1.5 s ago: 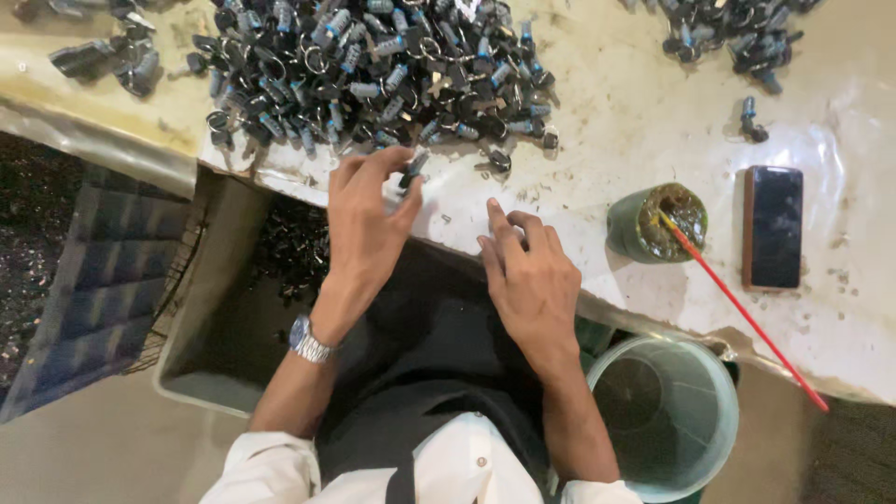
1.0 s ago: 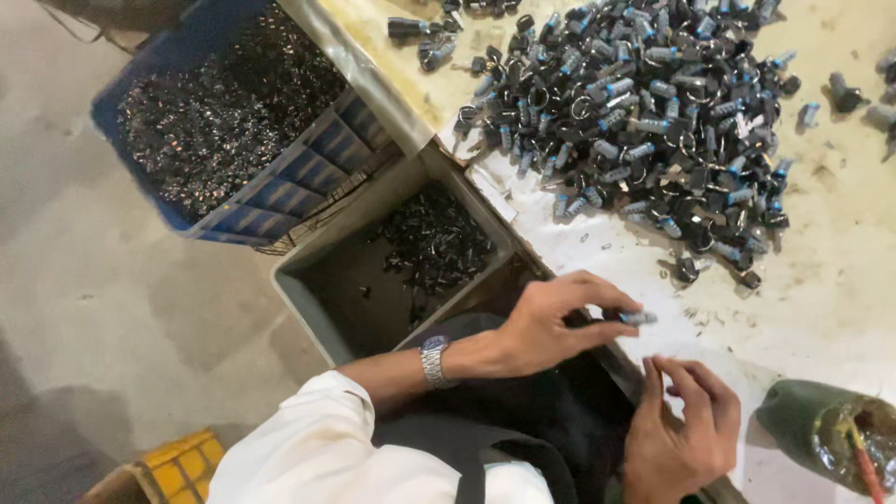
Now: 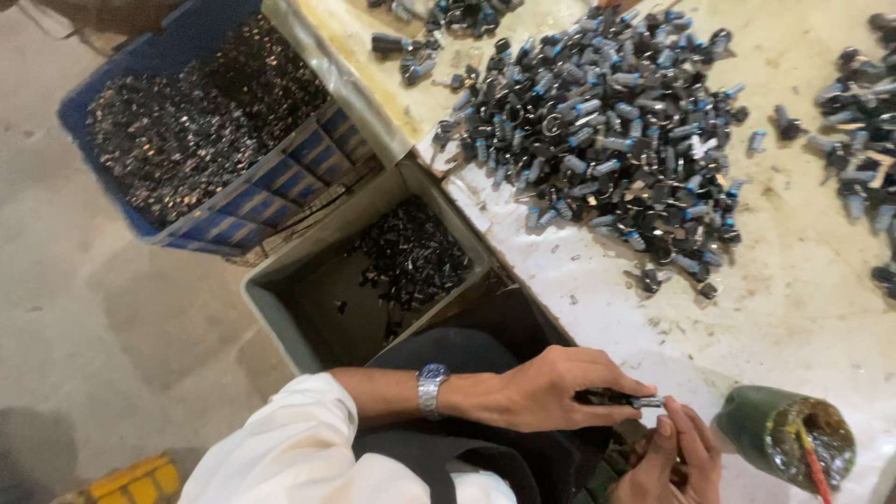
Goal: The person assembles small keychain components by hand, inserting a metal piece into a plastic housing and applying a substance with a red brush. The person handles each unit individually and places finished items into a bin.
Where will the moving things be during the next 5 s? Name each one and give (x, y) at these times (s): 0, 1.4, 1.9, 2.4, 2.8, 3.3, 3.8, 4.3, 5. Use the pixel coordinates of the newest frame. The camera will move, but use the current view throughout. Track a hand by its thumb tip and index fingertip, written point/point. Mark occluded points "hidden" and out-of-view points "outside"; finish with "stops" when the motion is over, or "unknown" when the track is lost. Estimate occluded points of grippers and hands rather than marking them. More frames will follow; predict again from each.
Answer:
red brush: (815, 465) (815, 465) (815, 465) (815, 465) (775, 458) (728, 451) outside outside outside
grey-blue lock cylinder with keys: (637, 402) (649, 415) (629, 423) (635, 416) (638, 363) (626, 353) (639, 375) (533, 313) hidden
grey-blue lock cylinder with keys: (651, 279) (651, 279) (651, 279) (651, 279) (651, 279) (651, 279) (651, 279) (651, 279) (572, 289)
left hand: (627, 419)/(650, 388) (633, 422)/(663, 400) (620, 434)/(643, 407) (624, 422)/(644, 400) (623, 381)/(653, 347) (615, 373)/(632, 340) (629, 387)/(648, 359) (528, 324)/(545, 299) (567, 297)/(577, 277)
right hand: (665, 422)/(666, 411) (663, 460)/(671, 452) (639, 437)/(659, 443) (680, 469)/(698, 485) unknown

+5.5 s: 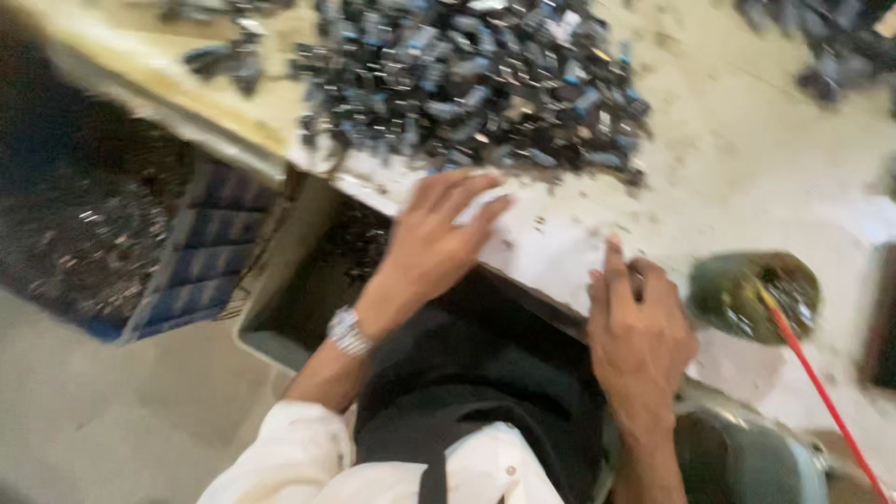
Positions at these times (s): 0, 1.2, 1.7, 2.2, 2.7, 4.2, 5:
red brush: (822, 392) hidden hidden hidden hidden (790, 436) (834, 429)
grey-blue lock cylinder with keys: hidden (606, 298) (629, 297) (641, 309) (609, 295) (551, 315) hidden
left hand: (475, 221)/(498, 191) (587, 316)/(587, 287) (570, 320)/(591, 304) (572, 319)/(603, 302) (586, 319)/(601, 290) (538, 319)/(538, 292) (513, 190)/(507, 175)
right hand: (592, 283)/(607, 250) (638, 304)/(647, 305) (648, 305)/(654, 283) (656, 297)/(649, 285) (675, 314)/(664, 301) (809, 480)/(786, 455) (572, 287)/(603, 251)

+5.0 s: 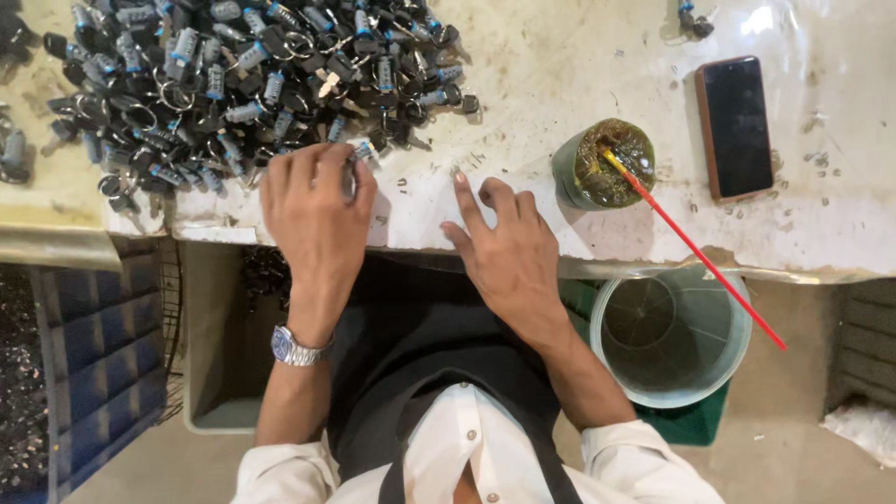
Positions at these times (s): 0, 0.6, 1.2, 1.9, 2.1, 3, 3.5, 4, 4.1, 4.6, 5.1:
grey-blue lock cylinder with keys: (360, 154) (404, 195) (427, 210) (401, 205) (406, 210) (382, 225) (401, 220) (425, 234) (427, 234) (480, 244) (485, 242)
left hand: (354, 161)/(341, 149) (399, 210)/(398, 186) (428, 225)/(419, 192) (409, 219)/(393, 193) (414, 222)/(401, 196) (388, 232)/(371, 209) (404, 231)/(398, 207) (426, 242)/(422, 218) (431, 241)/(428, 220) (471, 252)/(472, 224) (475, 254)/(465, 243)
right hand: (452, 229)/(461, 183) (473, 215)/(470, 197) (471, 203)/(474, 192) (473, 225)/(469, 203) (471, 212)/(471, 198) (433, 275)/(425, 223) (474, 233)/(477, 220) (473, 205)/(483, 205) (473, 209)/(483, 206) (498, 216)/(500, 213) (496, 221)/(496, 218)

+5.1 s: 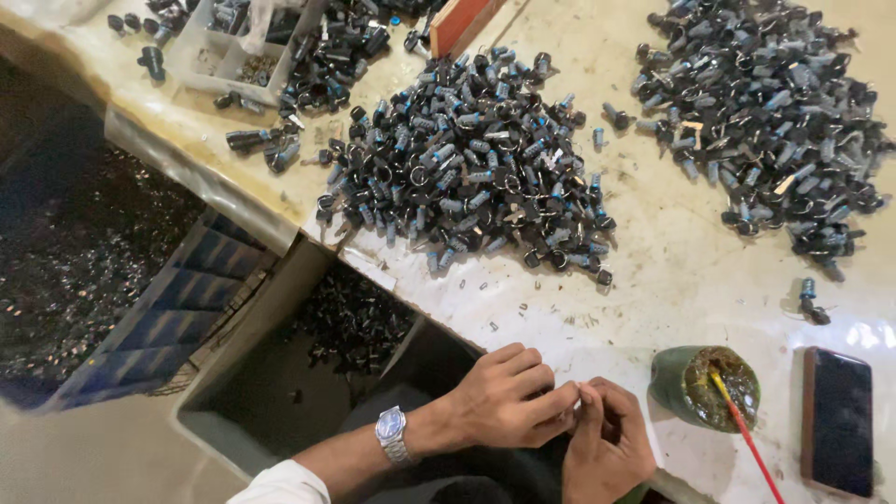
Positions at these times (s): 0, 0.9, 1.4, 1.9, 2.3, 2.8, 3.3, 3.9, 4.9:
red brush: (746, 438) (746, 438) (746, 438) (746, 438) (746, 438) (746, 438) outside (677, 487) (773, 502)
grey-blue lock cylinder with keys: (575, 403) (548, 376) (568, 381) (531, 353) (568, 402) (570, 415) (567, 403) (574, 402) hidden
left hand: (567, 409)/(568, 394) (551, 381)/(555, 360) (558, 392)/(572, 359) (528, 367)/(535, 337) (557, 416)/(568, 386) (561, 429)/(574, 396) (559, 417)/(570, 390) (572, 420)/(575, 389) (530, 272)/(536, 254)
right hand: (586, 390)/(588, 387) (589, 395)/(587, 391) (605, 422)/(607, 416) (548, 411)/(570, 378) (590, 430)/(599, 418) (582, 421)/(596, 420) outside outside (558, 385)/(578, 355)

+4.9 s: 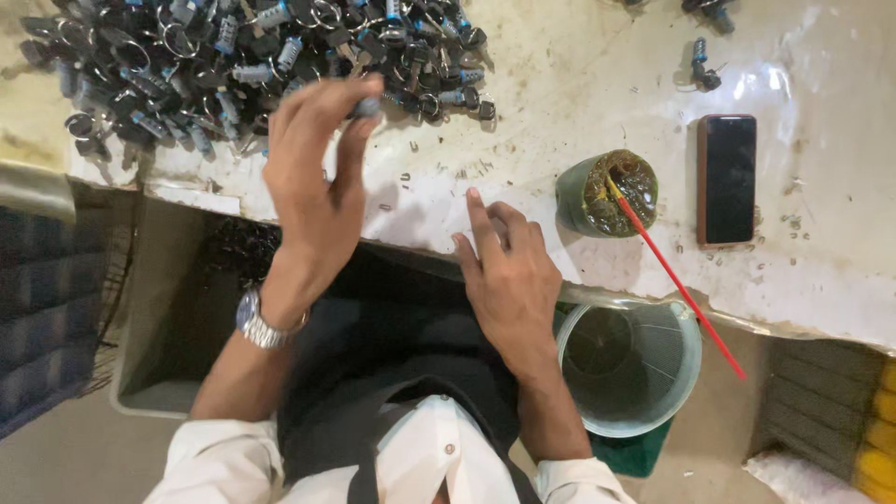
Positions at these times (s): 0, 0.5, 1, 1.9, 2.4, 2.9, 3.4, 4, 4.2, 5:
red brush: (675, 276) (675, 276) (675, 276) (675, 276) (621, 293) (695, 295) (670, 277) stops
grey-blue lock cylinder with keys: (364, 106) (467, 254) (486, 267) (477, 263) (495, 249) (358, 248) hidden hidden hidden hidden
grey-blue lock cylinder with keys: hidden hidden hidden hidden hidden hidden (422, 138) (390, 186) (421, 210) (456, 257)
left hand: (376, 124)/(373, 97) (468, 270)/(465, 233) (481, 286)/(480, 249) (476, 281)/(476, 243) (489, 266)/(486, 235) (360, 259)/(354, 234) (417, 158)/(417, 125) (391, 203)/(383, 172) (417, 230)/(431, 202) (456, 296)/(471, 248)
right hand: (462, 242)/(472, 203) (505, 267)/(512, 259) (503, 268)/(515, 263) (650, 283)/(660, 272) (659, 316)/(646, 303) (695, 295)/(695, 287) (488, 256)/(492, 236) (484, 253)/(487, 243) (488, 264)/(494, 259) (499, 264)/(508, 262)

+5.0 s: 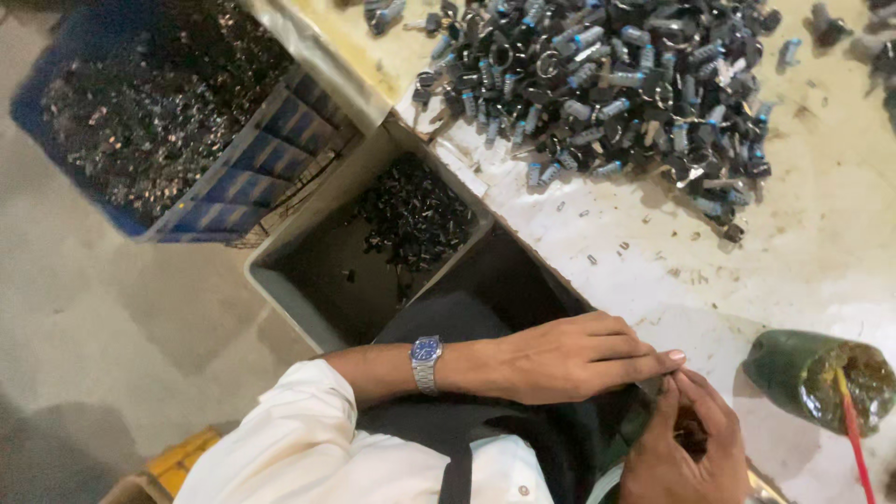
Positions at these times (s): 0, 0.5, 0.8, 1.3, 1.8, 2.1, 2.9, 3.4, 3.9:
red brush: (853, 437) (853, 437) (853, 437) (853, 437) outside (820, 503) outside outside hidden
grey-blue lock cylinder with keys: (645, 351) (648, 387) (636, 396) (643, 403) (650, 364) (676, 366) (492, 254) hidden hidden
left hand: (624, 383)/(677, 354) (637, 398)/(659, 377) (628, 406)/(643, 379) (632, 407)/(650, 391) (639, 373)/(659, 350) (660, 373)/(679, 349) (522, 239)/(524, 217) (552, 207)/(543, 186) unknown
right hand: (665, 380)/(677, 385) (661, 407)/(677, 415) (642, 406)/(663, 413) (642, 414)/(668, 423) outside outside (802, 480)/(806, 474) (647, 311)/(686, 282) (669, 363)/(684, 365)

